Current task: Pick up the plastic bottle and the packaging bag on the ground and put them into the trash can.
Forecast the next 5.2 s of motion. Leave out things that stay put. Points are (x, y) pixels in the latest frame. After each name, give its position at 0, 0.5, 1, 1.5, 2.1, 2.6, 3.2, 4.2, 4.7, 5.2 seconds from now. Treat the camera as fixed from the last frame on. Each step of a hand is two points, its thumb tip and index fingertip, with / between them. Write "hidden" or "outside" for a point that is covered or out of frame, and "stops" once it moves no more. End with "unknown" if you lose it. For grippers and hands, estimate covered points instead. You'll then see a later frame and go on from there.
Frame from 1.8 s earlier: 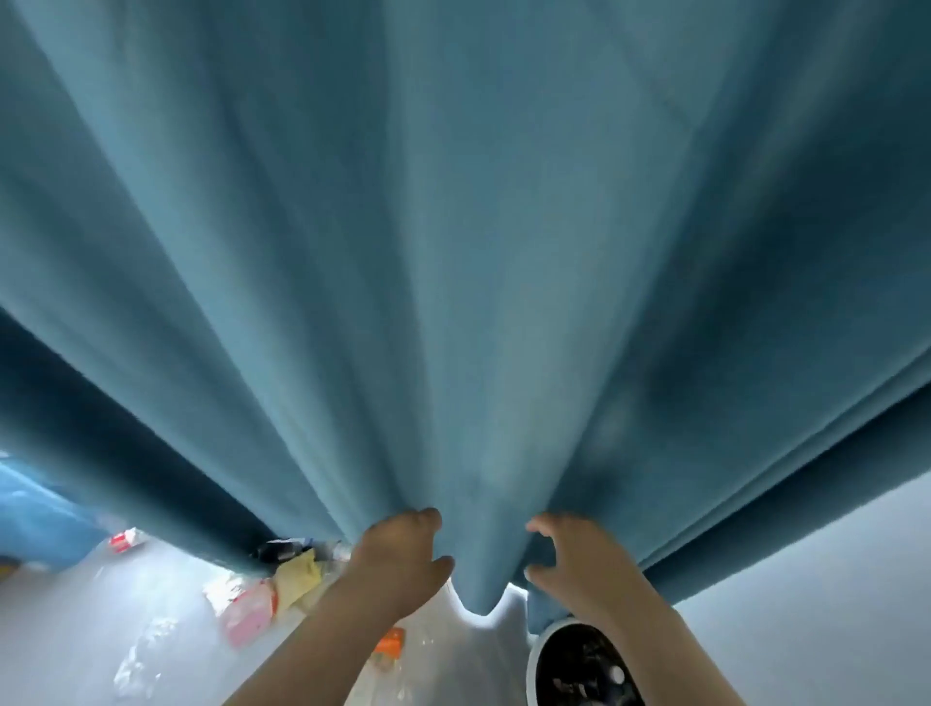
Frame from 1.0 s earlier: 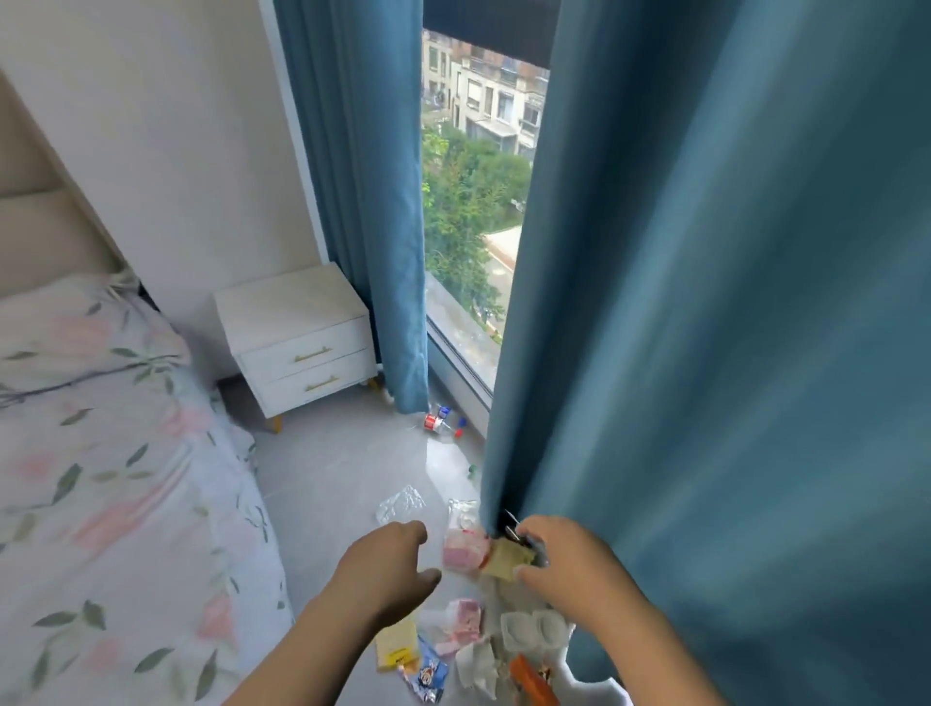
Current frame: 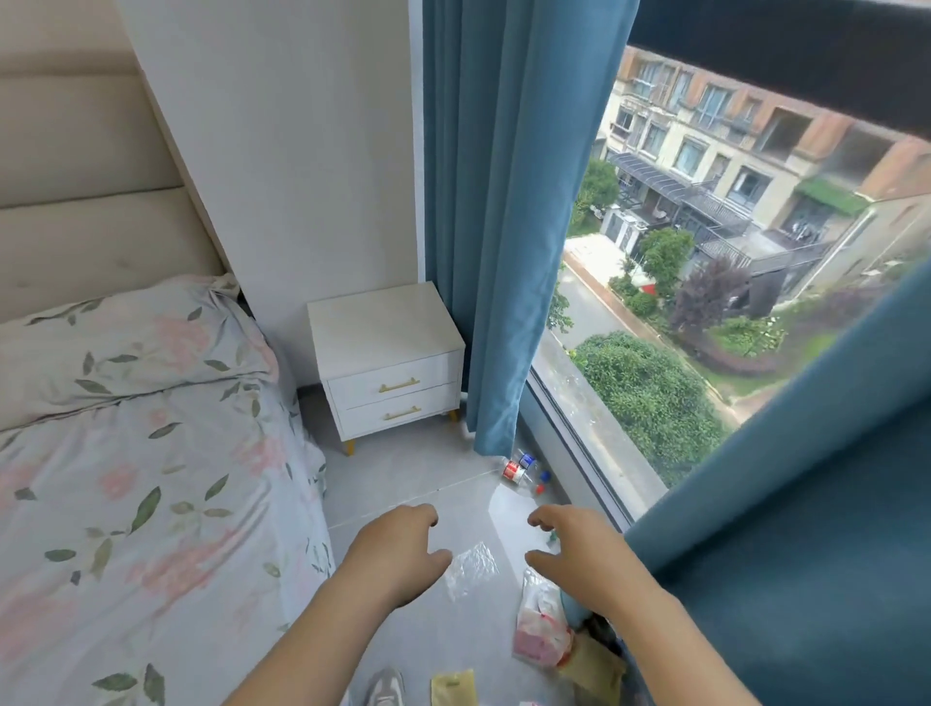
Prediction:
plastic bottle with red cap and label: (518, 475) (518, 475) (518, 475) (518, 475) (518, 475) (518, 475) (518, 475) (522, 479) (502, 485) (497, 502)
left hand: (451, 537)/(441, 507) (411, 409)/(410, 396) (450, 309)/(448, 307) (513, 293)/(514, 292) (526, 330)/(534, 335) (506, 425)/(516, 431) (516, 492)/(524, 494) (517, 481)/(523, 474) (504, 493)/(519, 482) (496, 508)/(511, 504)
right hand: (528, 543)/(525, 508) (477, 428)/(484, 408) (502, 338)/(502, 332) (539, 323)/(550, 324) (527, 369)/(541, 379) (500, 476)/(510, 485) (502, 543)/(513, 549) (490, 554)/(501, 554) (483, 568)/(496, 572) (473, 559)/(497, 574)

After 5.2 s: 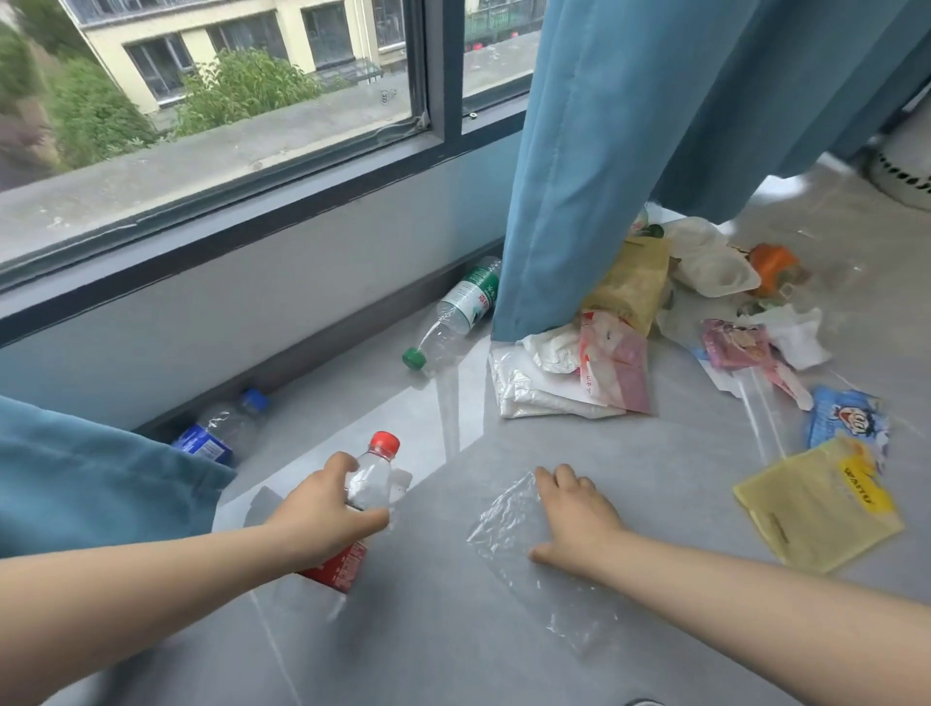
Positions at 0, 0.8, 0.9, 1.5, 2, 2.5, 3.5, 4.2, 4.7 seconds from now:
plastic bottle with red cap and label: (354, 517) (503, 506) (486, 501) (442, 489) (442, 484) (435, 477) (431, 474) (457, 441) (395, 240)
clear plastic bag: (538, 560) (676, 530) (644, 504) (548, 444) (552, 477) (566, 538) (566, 538) hidden hidden
white plastic packaging bag: (541, 387) (541, 387) (541, 387) (541, 387) (546, 397) (557, 470) (536, 494) (577, 450) (549, 280)
left hand: (385, 510)/(359, 467) (539, 491)/(515, 453) (524, 482)/(498, 448) (476, 470)/(453, 440) (481, 466)/(450, 436) (470, 456)/(443, 427) (469, 452)/(443, 423) (495, 418)/(462, 388) (450, 190)/(419, 213)
right hand: (529, 549)/(538, 474) (639, 515)/(656, 518) (614, 492)/(628, 491) (562, 423)/(558, 426) (565, 473)/(563, 466) (557, 518)/(560, 530) (538, 501)/(553, 422) (581, 448)/(593, 440) (586, 284)/(598, 278)

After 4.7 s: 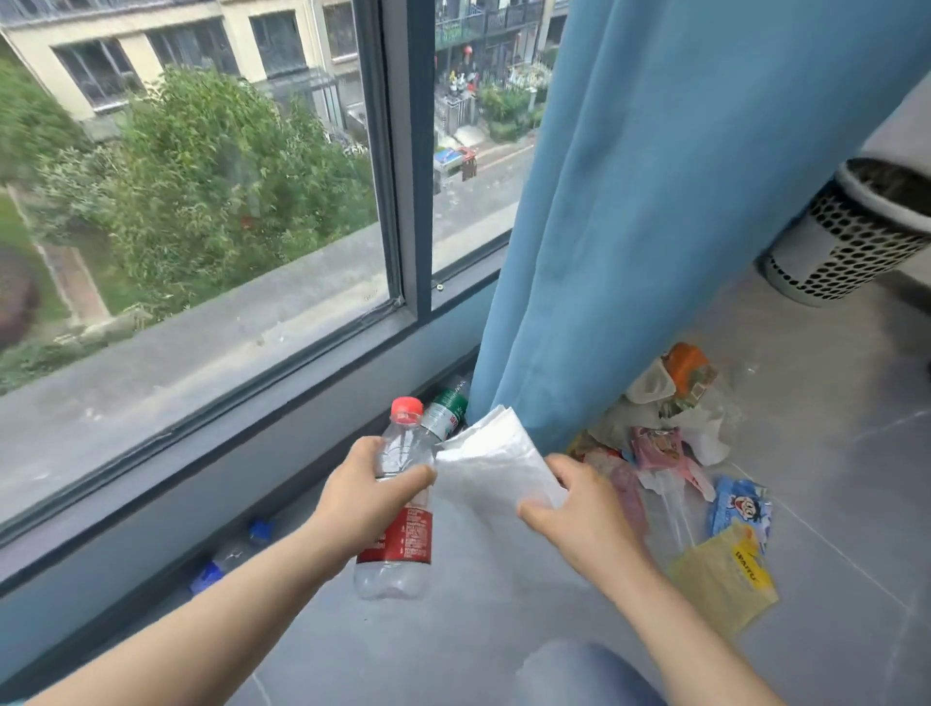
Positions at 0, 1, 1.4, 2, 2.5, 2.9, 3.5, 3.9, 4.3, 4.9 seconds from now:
plastic bottle with red cap and label: (397, 502) hidden hidden hidden hidden hidden hidden outside outside outside
white plastic packaging bag: (505, 483) hidden hidden hidden hidden hidden outside outside outside outside

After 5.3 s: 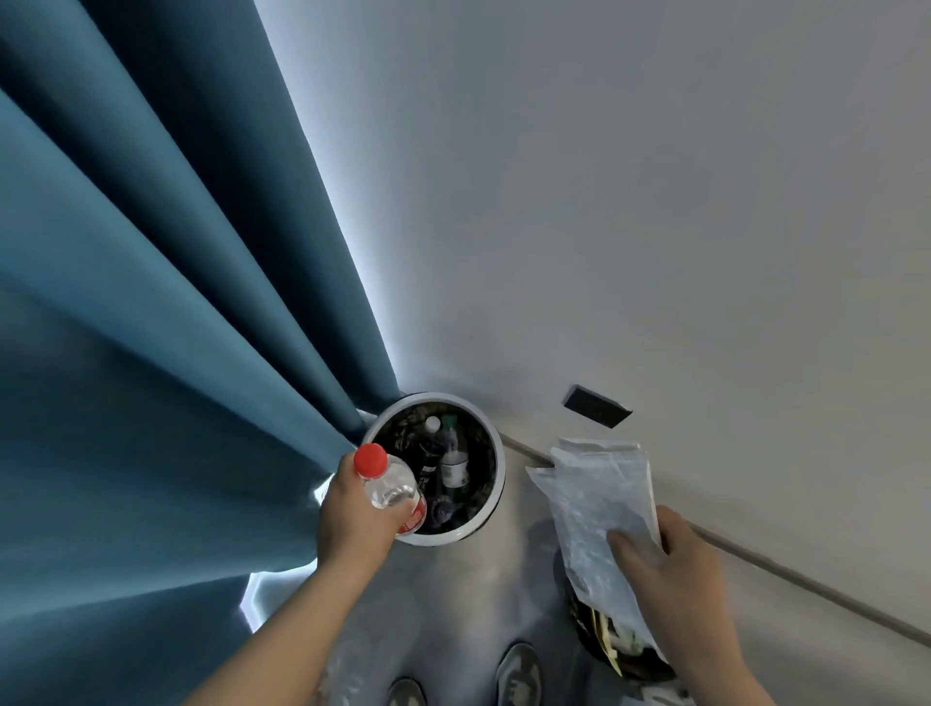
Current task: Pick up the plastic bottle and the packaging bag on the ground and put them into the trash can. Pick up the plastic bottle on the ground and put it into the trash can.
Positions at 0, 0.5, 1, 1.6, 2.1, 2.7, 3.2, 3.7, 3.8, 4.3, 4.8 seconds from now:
plastic bottle with red cap and label: (393, 492) (423, 487) (425, 489) (425, 489) (425, 489) (425, 489) (425, 489) (425, 489) hidden hidden hidden
white plastic packaging bag: (604, 531) (597, 564) (672, 606) (620, 597) (620, 597) (620, 597) hidden hidden hidden hidden hidden
left hand: (413, 496)/(378, 464) (432, 510)/(414, 484) (519, 565)/(516, 552) (547, 582)/(544, 568) (554, 585)/(550, 566) (392, 688)/(381, 600) outside unknown
right hand: (613, 532)/(622, 544) (602, 545)/(608, 543) (704, 611)/(712, 614) (671, 618)/(689, 603) (670, 608)/(669, 579) (579, 653)/(556, 574) outside/(12, 601) unknown

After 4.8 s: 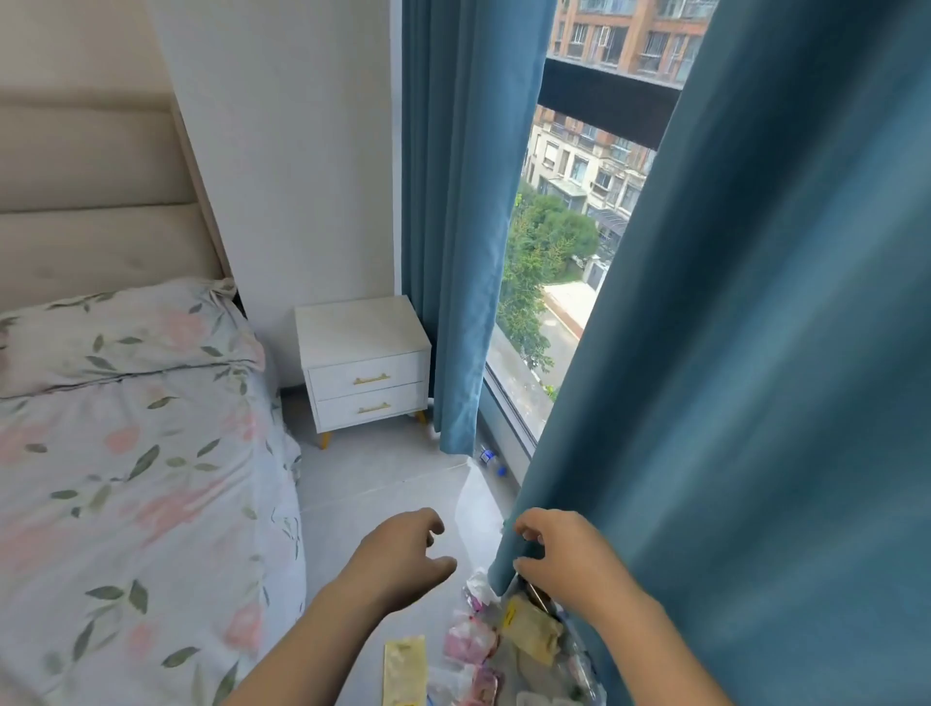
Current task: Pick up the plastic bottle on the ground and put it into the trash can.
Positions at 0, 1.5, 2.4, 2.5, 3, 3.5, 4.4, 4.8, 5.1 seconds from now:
left hand: (453, 551)/(444, 520) (405, 310)/(411, 307) (481, 313)/(491, 317) (480, 325)/(490, 330) (473, 398)/(482, 402) (493, 455)/(501, 457) (479, 453)/(489, 448) (478, 460)/(485, 456) (477, 467)/(481, 459)
right hand: (519, 553)/(508, 521) (448, 340)/(450, 335) (491, 352)/(501, 354) (485, 362)/(495, 367) (471, 434)/(479, 438) (492, 492)/(501, 493) (494, 514)/(502, 510) (499, 522)/(509, 516) (490, 538)/(504, 531)

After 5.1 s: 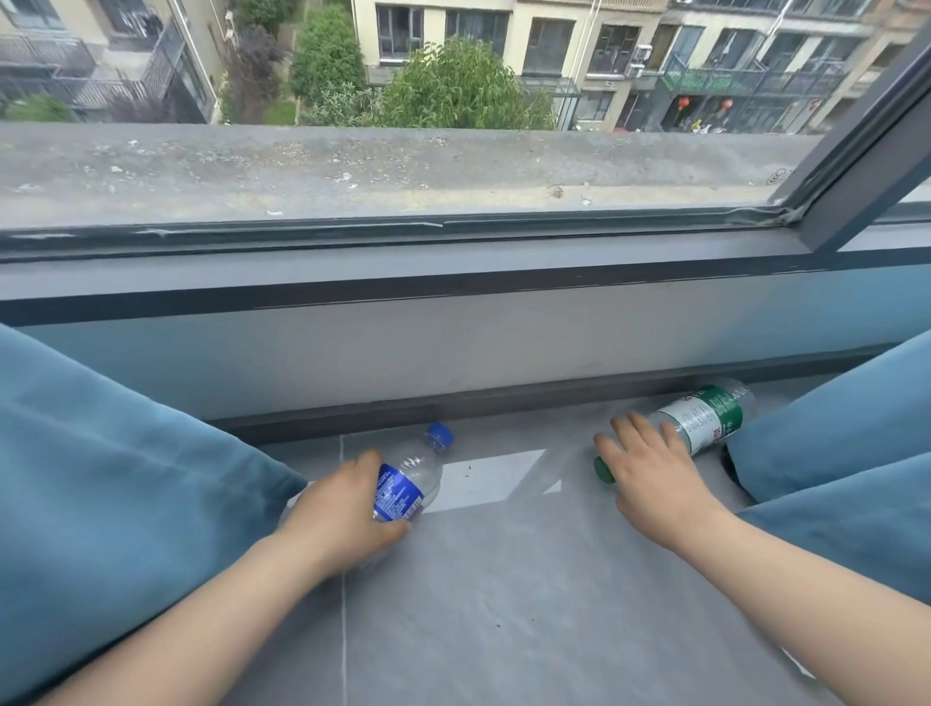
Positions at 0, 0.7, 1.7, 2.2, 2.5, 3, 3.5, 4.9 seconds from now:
plastic bottle with blue cap and label: (397, 489) (498, 367) hidden hidden hidden hidden hidden hidden
plastic bottle with green cap and label: (687, 424) (792, 367) hidden hidden hidden hidden hidden hidden
left hand: (412, 509)/(381, 479) (539, 423)/(500, 373) unknown
right hand: (662, 527)/(630, 473) (728, 383)/(733, 340) unknown

